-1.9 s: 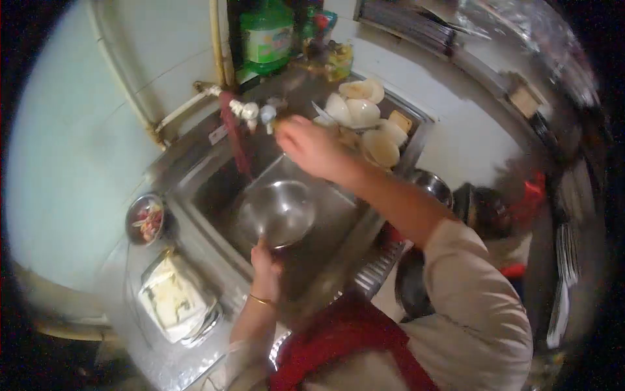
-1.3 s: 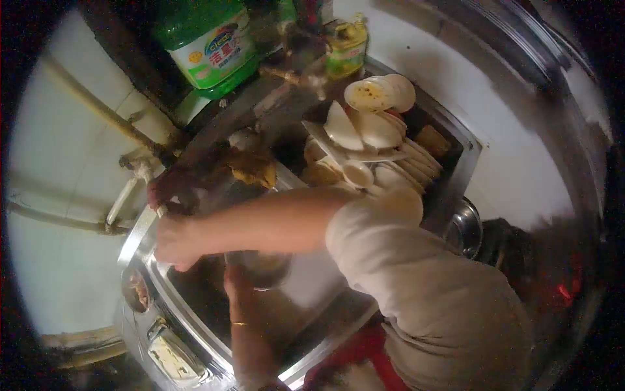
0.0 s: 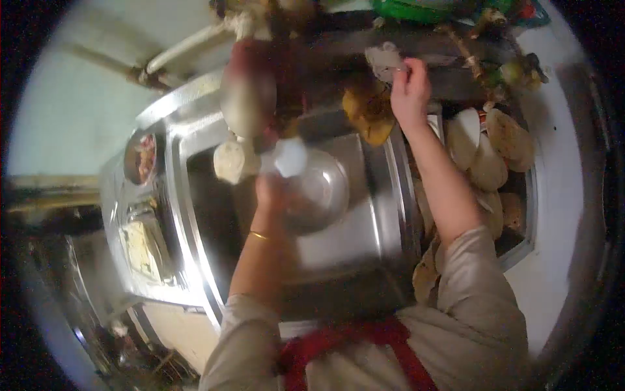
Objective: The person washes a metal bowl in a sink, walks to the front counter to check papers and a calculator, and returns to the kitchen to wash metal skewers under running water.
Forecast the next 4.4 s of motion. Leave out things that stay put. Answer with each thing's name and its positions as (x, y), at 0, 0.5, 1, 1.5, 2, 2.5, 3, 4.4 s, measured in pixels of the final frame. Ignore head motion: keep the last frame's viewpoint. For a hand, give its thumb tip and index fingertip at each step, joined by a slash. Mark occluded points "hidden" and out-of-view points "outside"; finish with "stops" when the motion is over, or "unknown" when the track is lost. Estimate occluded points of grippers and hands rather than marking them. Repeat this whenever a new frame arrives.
round steel bowl: (311, 191) (311, 199) (288, 194) (282, 180) (291, 189) (285, 200) (268, 209) (241, 257)
gray scrubbing cloth: (385, 62) hidden hidden hidden hidden hidden hidden (258, 249)
left hand: (265, 165)/(276, 159) (284, 208)/(286, 211) (261, 198)/(262, 209) (270, 209)/(265, 211) (271, 211)/(268, 215) (256, 207)/(252, 208) (248, 231)/(247, 228) (225, 288)/(222, 287)
right hand: (392, 75)/(399, 64) (303, 173)/(306, 163) (297, 220)/(293, 203) (296, 214)/(295, 213) (304, 216)/(302, 207) (312, 217)/(309, 213) (323, 172)/(322, 164) (293, 217)/(300, 190)

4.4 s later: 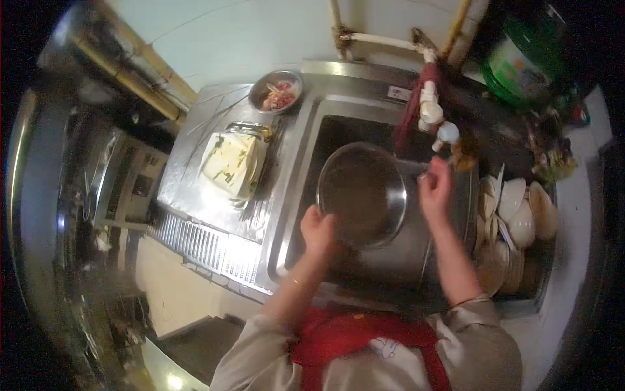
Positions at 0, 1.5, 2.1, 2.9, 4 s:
round steel bowl: (361, 195) (452, 369) (451, 347) stops
large steel basin: hidden outside (388, 381) (380, 381) (516, 336)
gray scrubbing cloth: (416, 171) hidden hidden hidden (426, 181)
left hand: (333, 215)/(330, 212) (398, 354)/(414, 336) (361, 318)/(375, 303) (363, 321)/(377, 311) (269, 299)/(265, 275)
right hand: (420, 178)/(433, 161) (437, 385)/(439, 384) (395, 364)/(396, 365) (371, 365)/(372, 365) outside

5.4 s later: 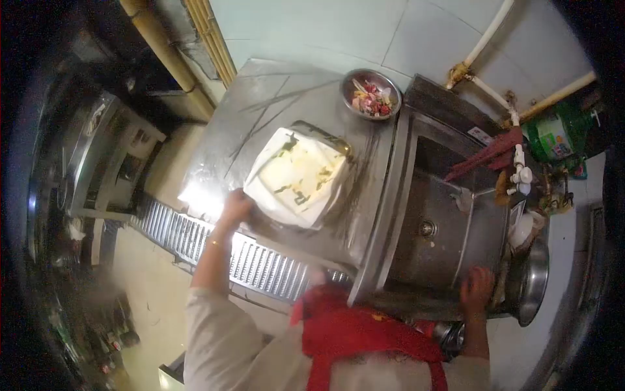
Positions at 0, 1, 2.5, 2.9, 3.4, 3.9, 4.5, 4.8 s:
small bunch of metal skewers: (260, 117) (292, 87) (171, 136) (201, 241) (239, 270) (382, 224) (452, 223) (421, 232)
bundle of metal skewers: (365, 181) (368, 163) (365, 184) (370, 186) (365, 205) (393, 219) (447, 222) (418, 232)
left hand: (250, 200)/(248, 195) (273, 99)/(269, 91) (177, 141)/(181, 141) (198, 240)/(201, 248) (249, 274)/(257, 274) (376, 213)/(386, 211) (447, 238)/(447, 231) (437, 246)/(429, 231)
right hand: (464, 279)/(469, 270) (340, 182)/(369, 158) (365, 174)/(376, 165) (368, 174)/(375, 171) (359, 192)/(359, 194) (392, 204)/(393, 203) (438, 228)/(438, 225) (416, 222)/(415, 221)

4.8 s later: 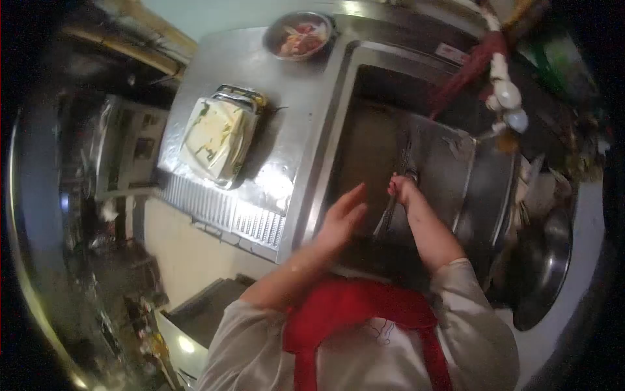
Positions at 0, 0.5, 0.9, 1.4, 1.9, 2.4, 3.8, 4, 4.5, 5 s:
teal cloth: hidden hidden (226, 375) (226, 375) (226, 375) (226, 375) (226, 375) (225, 375) (164, 346) (158, 361)
left hand: (362, 207)/(358, 186) (344, 217)/(347, 208) (457, 109)/(470, 114) (463, 104)/(467, 104) (447, 111)/(454, 120) (476, 119)/(478, 114) (216, 377)/(216, 384) (221, 377)/(222, 383) (158, 351)/(162, 348) (147, 365)/(151, 368)
right hand: (392, 177)/(391, 175) (421, 158)/(424, 153) (493, 101)/(501, 85) (467, 139)/(464, 131) (450, 115)/(443, 115) (486, 133)/(483, 124) (152, 178)/(141, 179) (124, 202)/(119, 207) (149, 324)/(150, 324) (157, 362)/(161, 363)

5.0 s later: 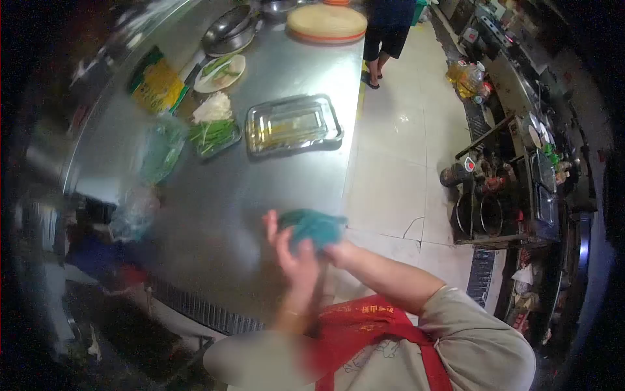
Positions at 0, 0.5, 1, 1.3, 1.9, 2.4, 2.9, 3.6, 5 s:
teal cloth: (311, 230) (422, 121) (331, 45) hidden hidden hidden hidden hidden hidden
left hand: (312, 242)/(303, 227) (442, 108)/(425, 95) (334, 33)/(319, 25) (419, 58)/(416, 55) (414, 46)/(413, 48) (395, 15)/(393, 16) outside outside outside
right hand: (305, 237)/(297, 233) (410, 110)/(399, 109) (427, 82)/(424, 78) (496, 104)/(497, 108) (445, 29)/(444, 30) (456, 30)/(456, 33) outside outside outside

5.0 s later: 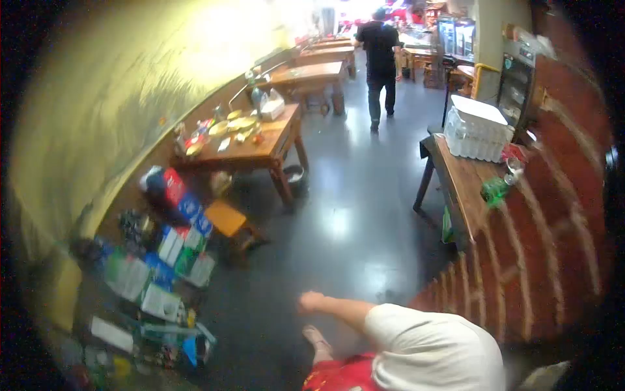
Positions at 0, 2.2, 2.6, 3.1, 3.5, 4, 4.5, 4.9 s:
left hand: (225, 365)/(225, 364) (341, 89)/(340, 92) (355, 65)/(356, 67) (350, 48)/(354, 48) (360, 42)/(363, 41) (355, 40)/(359, 40) (363, 37)/(365, 37) (358, 35)/(361, 35)
right hand: (302, 312)/(308, 308) (378, 79)/(379, 82) (384, 78)/(386, 81) (357, 50)/(356, 51) (365, 45)/(365, 45) (363, 41)/(362, 41) (367, 39)/(367, 39) (364, 36)/(364, 37)

